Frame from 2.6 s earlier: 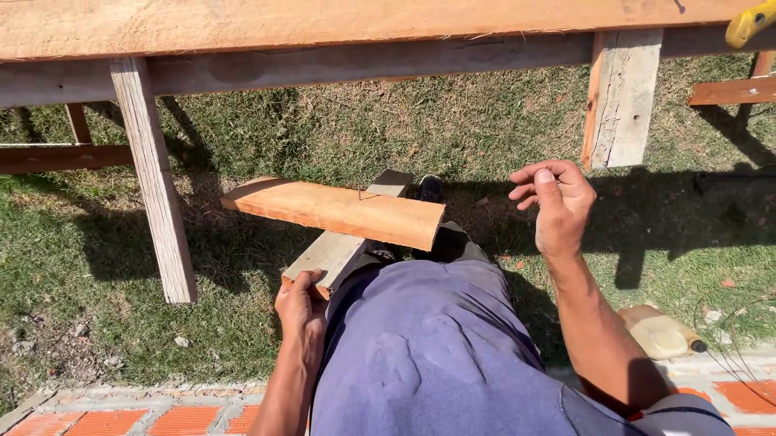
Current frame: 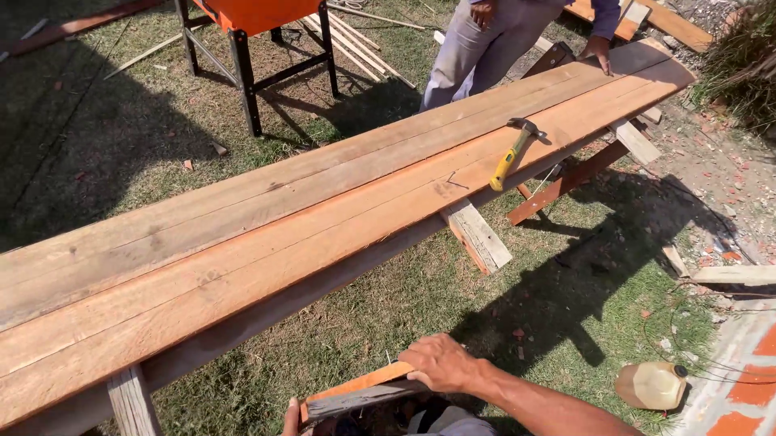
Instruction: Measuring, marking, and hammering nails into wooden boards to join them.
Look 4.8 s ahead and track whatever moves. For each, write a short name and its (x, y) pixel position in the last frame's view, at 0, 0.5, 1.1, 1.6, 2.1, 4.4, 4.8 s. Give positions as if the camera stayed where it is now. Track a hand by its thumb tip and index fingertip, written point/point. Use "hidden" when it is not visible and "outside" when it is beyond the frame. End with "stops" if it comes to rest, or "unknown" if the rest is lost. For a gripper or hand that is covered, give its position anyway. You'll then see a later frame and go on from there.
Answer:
weathered grey plank with nails: (364, 398) (450, 187) (354, 225) (390, 136) stops
short orange wooden board: (358, 383) (497, 216) (334, 197) (330, 202) stops
left hand: (290, 396)/(327, 403) (331, 351)/(317, 343) (349, 329)/(326, 341) (322, 285)/(309, 294) (357, 362)/(356, 374) (682, 246)/(667, 255) (677, 190)/(657, 191)
right hand: (410, 380)/(405, 362) (524, 183)/(526, 175) (449, 182)/(453, 186) (481, 230)/(484, 222) (580, 304)/(581, 317) unknown

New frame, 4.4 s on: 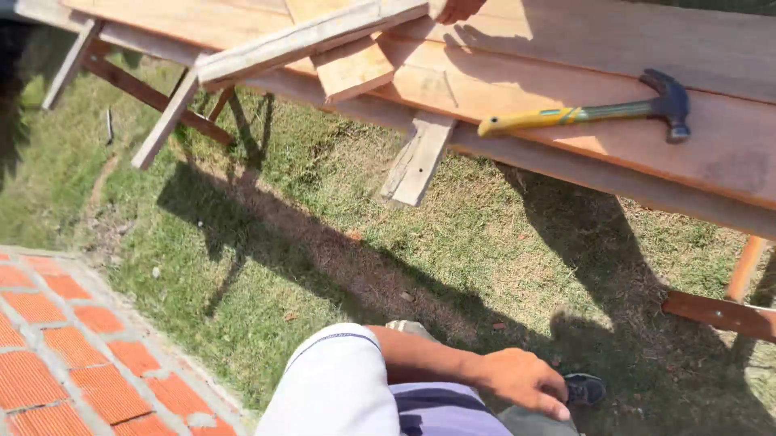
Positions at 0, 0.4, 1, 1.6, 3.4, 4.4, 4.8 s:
dark metal crowbar: hidden (354, 317) (292, 182) (188, 168) hidden hidden hidden
left hand: (555, 416)/(559, 410) (347, 309)/(373, 293) (258, 170)/(279, 174) (182, 154)/(198, 151) (292, 273)/(303, 264) (273, 270)/(284, 263) (298, 253)/(299, 249)

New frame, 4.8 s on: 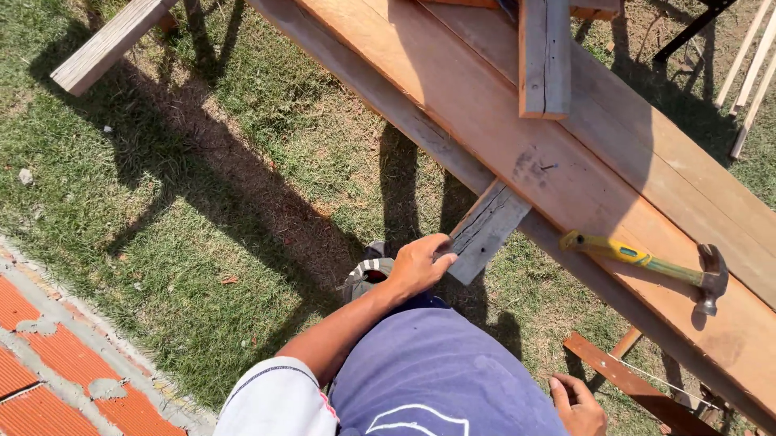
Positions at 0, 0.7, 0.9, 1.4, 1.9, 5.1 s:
weathered grey plank with nails: (544, 55) (544, 55) (544, 55) (544, 55) (544, 55) (490, 82)
left hand: (453, 258)/(449, 248) (486, 274)/(479, 254) (488, 264)/(482, 249) (464, 261)/(459, 247) (472, 269)/(469, 265) (452, 173)/(441, 160)
right hand: (553, 379)/(553, 377) (582, 420)/(576, 410) (577, 418)/(566, 403) (562, 405)/(555, 388) (564, 401)/(555, 385) unknown

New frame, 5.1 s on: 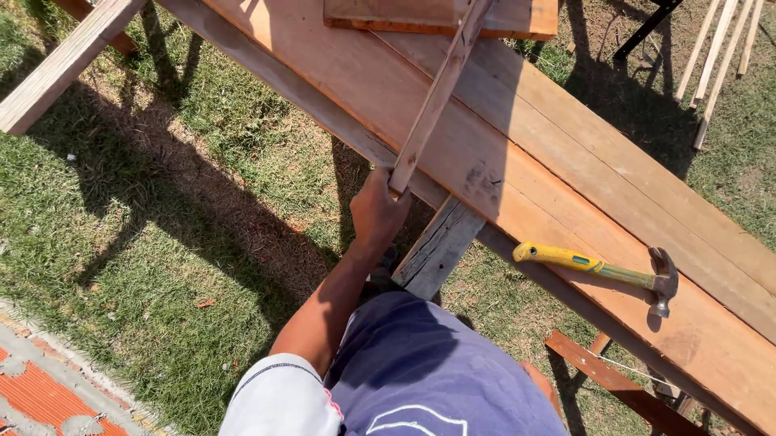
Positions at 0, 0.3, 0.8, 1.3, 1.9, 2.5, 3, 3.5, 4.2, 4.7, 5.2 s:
weathered grey plank with nails: (439, 94) (423, 143) (401, 169) (425, 167) (417, 246) (429, 268) (425, 262) (425, 249) (426, 242) (424, 229) (430, 248)
yellow-handled claw hammer: (600, 268) (600, 268) (599, 262) (605, 262) (639, 364) (518, 292) (491, 279) (476, 285) (514, 266) (459, 259) (482, 279)
left hand: (404, 188)/(393, 175) (359, 267)/(353, 271) (381, 291)/(374, 250) (395, 259)/(384, 240) (377, 302)/(371, 320) (392, 315)/(383, 322) (386, 312)/(376, 317) (387, 303)/(377, 311) stops

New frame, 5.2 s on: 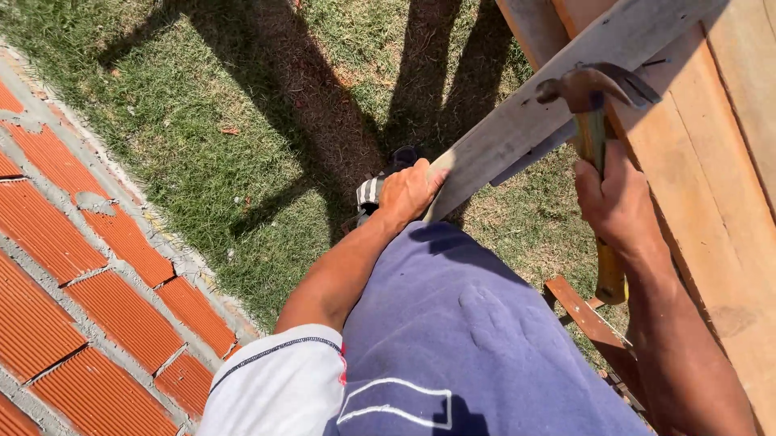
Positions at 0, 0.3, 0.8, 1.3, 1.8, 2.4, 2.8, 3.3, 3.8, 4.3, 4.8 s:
weathered grey plank with nails: (552, 103) (559, 76) (570, 81) (563, 90) (565, 87) (563, 79) (540, 60) (525, 59) (512, 66) (516, 132) (528, 137)
yellow-handled claw hammer: (597, 163) (591, 154) (629, 137) (696, 183) (696, 133) (621, 180) (682, 128) (665, 141) (613, 161) (552, 294) (491, 259)
left hand: (448, 162)/(426, 170) (447, 163)/(424, 171) (449, 164)/(425, 172) (447, 163)/(423, 174) (449, 160)/(426, 172) (437, 145)/(412, 157) (424, 94)/(395, 119) (407, 128)/(371, 134) (372, 119)/(348, 105) (438, 81)/(415, 36) (472, 48)/(449, 7)
right hand: (591, 152)/(600, 159) (579, 151)/(595, 150) (605, 146)/(619, 148) (733, 125)/(724, 119) (652, 138)/(661, 123) (604, 173)/(606, 176) (670, 117)/(650, 157) (656, 117)/(644, 127) (608, 147)/(589, 167) (553, 282)/(545, 284) (504, 244)/(495, 244)

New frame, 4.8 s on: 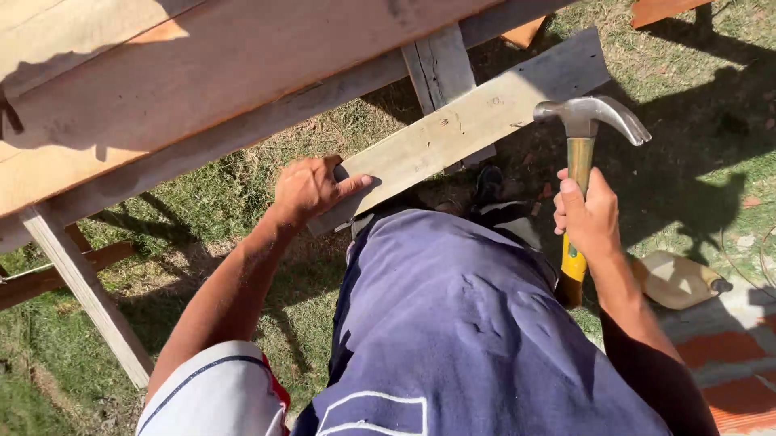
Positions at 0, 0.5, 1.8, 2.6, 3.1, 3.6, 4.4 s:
weathered grey plank with nails: (461, 131) (454, 127) (465, 118) (467, 119) (462, 116) (453, 118) (461, 110)
yellow-handled claw hammer: (577, 194) hidden (658, 223) (665, 174) (622, 128) (679, 114) (609, 124)
left hand: (369, 179)/(332, 182) (365, 181)/(328, 183) (367, 176)/(326, 186) (364, 175)/(323, 185) (362, 171)/(322, 186) (363, 167)/(322, 181) (361, 161)/(325, 176)

